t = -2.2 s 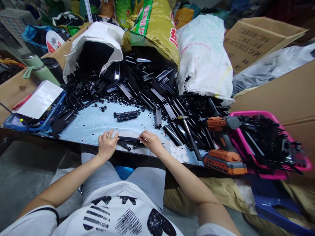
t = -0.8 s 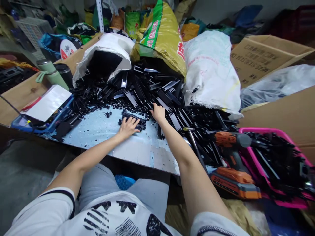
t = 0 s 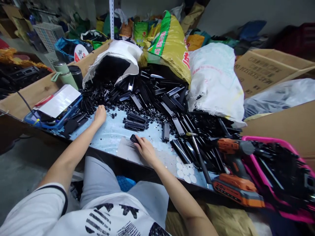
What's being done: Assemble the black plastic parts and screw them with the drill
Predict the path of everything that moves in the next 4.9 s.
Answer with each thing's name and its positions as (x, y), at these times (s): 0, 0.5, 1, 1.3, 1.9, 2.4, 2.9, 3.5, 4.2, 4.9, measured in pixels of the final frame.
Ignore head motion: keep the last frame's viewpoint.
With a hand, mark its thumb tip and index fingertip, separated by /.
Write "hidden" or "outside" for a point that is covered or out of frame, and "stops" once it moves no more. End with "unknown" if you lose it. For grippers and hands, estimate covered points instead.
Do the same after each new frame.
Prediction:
black slotted plastic plate: (135, 140) (146, 150) (150, 150) (149, 148) (148, 147) (146, 153) (141, 150) (141, 151) (133, 150) (141, 148)
short black plastic link: hidden (137, 141) (132, 139) (136, 142) (144, 142) hidden hidden hidden hidden (131, 155)
left hand: (109, 109)/(108, 109) (140, 142)/(143, 135) (132, 139)/(134, 135) (139, 143)/(140, 138) (143, 145)/(146, 138) (142, 151)/(150, 145) (141, 152)/(144, 145) (147, 141)/(149, 142) (148, 161)/(147, 151) (115, 116)/(116, 115)
right hand: (136, 143)/(136, 135) (147, 140)/(144, 132) (154, 159)/(145, 159) (147, 142)/(148, 137) (149, 146)/(147, 135) (179, 124)/(180, 118) (215, 112)/(208, 117) (153, 163)/(152, 157) (155, 162)/(157, 158) (158, 133)/(158, 132)

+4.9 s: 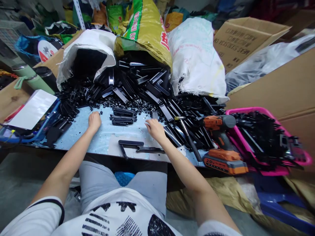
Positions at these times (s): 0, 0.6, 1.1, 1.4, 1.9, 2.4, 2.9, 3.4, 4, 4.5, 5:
left hand: (100, 115)/(101, 114) (118, 139)/(117, 139) (121, 138)/(122, 137) (121, 140)/(122, 139) (121, 140)/(122, 139) (121, 142)/(121, 138) (121, 142)/(121, 138) (121, 142)/(121, 138) (121, 142)/(121, 139) (121, 143)/(120, 137) (135, 156)/(137, 141)
right hand: (146, 124)/(146, 123) (140, 115)/(140, 114) (139, 113)/(136, 110) (136, 117)/(136, 114) (137, 125)/(135, 119) (141, 136)/(146, 139) (143, 143)/(146, 144) (141, 113)/(140, 111) (143, 140)/(145, 142) (144, 146)/(140, 143) (146, 153)/(141, 143)

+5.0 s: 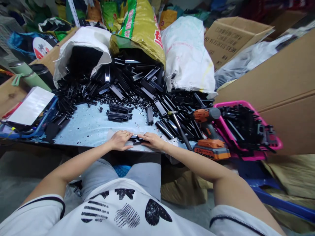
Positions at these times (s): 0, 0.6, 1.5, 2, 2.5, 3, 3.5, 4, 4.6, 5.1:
black slotted plastic plate: (130, 138) (134, 178) (121, 122) stops
black plastic base piece: (142, 142) (146, 178) hidden hidden hidden hidden hidden hidden hidden hidden
black slotted plastic plate: (150, 115) (150, 115) (145, 120) (129, 130) (136, 131) (135, 138) (134, 136) (132, 132) (130, 136) (128, 140)
short black plastic link: hidden hidden hidden hidden (119, 130) (125, 134) (129, 134) (126, 129) hidden hidden
left hand: (132, 149)/(133, 136) (125, 165)/(130, 170) (101, 111)/(96, 108) (72, 99)/(70, 101) (119, 132)/(120, 129) (127, 134)/(129, 128) (128, 137)/(131, 129) (125, 131)/(126, 125) (127, 138)/(130, 134) (125, 142)/(128, 136)
right hand: (142, 146)/(138, 138) (155, 188)/(144, 172) (144, 122)/(146, 115) (131, 134)/(131, 126) (136, 134)/(133, 127) (135, 133)/(131, 126) (135, 139)/(132, 129) (131, 136)/(129, 125) (182, 105)/(184, 105) (184, 100)/(184, 98)

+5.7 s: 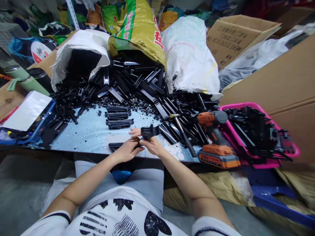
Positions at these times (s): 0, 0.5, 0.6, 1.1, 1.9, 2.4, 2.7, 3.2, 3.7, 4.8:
black slotted plastic plate: (119, 146) (120, 146) (119, 146) (119, 145) (123, 144) (123, 144) (124, 145) (126, 146) (125, 147) (126, 178)
black plastic base piece: (149, 132) (139, 151) (138, 152) (136, 150) (137, 150) (137, 150) (137, 150) (134, 151) (135, 152) (131, 184)
left hand: (139, 146)/(141, 143) (136, 154)/(133, 143) (135, 157)/(133, 143) (135, 156)/(134, 144) (111, 137)/(112, 138) (111, 141)/(110, 143) (113, 141)/(113, 140) (127, 155)/(129, 144) (127, 141)/(121, 143) (117, 169)/(121, 167)
right hand: (142, 140)/(135, 135) (139, 155)/(142, 151) (138, 154)/(141, 150) (139, 151)/(142, 148) (146, 114)/(146, 113) (140, 136)/(138, 135) (137, 142)/(135, 143) (139, 155)/(135, 143) (137, 153)/(146, 149) (149, 176)/(145, 176)

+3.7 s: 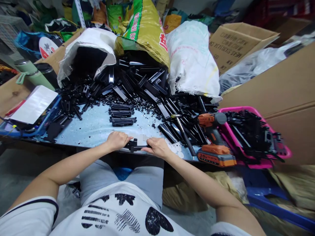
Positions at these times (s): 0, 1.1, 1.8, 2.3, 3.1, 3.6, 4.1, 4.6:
black slotted plastic plate: (129, 144) (132, 170) (122, 129) (118, 129) stops
black plastic base piece: (141, 147) (145, 171) hidden hidden hidden hidden hidden hidden
black slotted plastic plate: (166, 134) (166, 134) (164, 130) (138, 142) (136, 136) (137, 144) (137, 143) (129, 141)
left hand: (131, 138)/(125, 140) (125, 162)/(126, 161) (123, 133)/(126, 130) unknown
right hand: (141, 150)/(149, 147) (156, 168)/(150, 170) (165, 132)/(167, 131) (137, 147)/(138, 143) (135, 140)/(132, 129) (140, 132)/(139, 123) (184, 98)/(183, 103) (168, 106)/(173, 106)

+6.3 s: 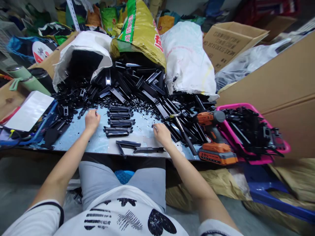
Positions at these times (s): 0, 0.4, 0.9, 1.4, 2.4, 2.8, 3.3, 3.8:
black slotted plastic plate: (129, 144) (129, 144) (129, 144) (129, 143) (127, 142) (128, 145) (134, 144) (133, 180)
black plastic base piece: (149, 150) (149, 150) (149, 150) (149, 150) (149, 150) (149, 150) (143, 152) (141, 191)
left hand: (98, 115)/(98, 114) (114, 140)/(117, 137) (117, 140)/(120, 136) (118, 143)/(124, 139) (123, 151)/(118, 150) (123, 150)/(119, 153) (135, 151)/(133, 143) (125, 166)/(128, 172)
right hand: (153, 129)/(152, 127) (151, 129)/(150, 126) (146, 135)/(144, 132) (144, 143)/(143, 144) (129, 147)/(125, 139) (119, 147)/(115, 141) (144, 153)/(152, 150) (152, 179)/(148, 176)

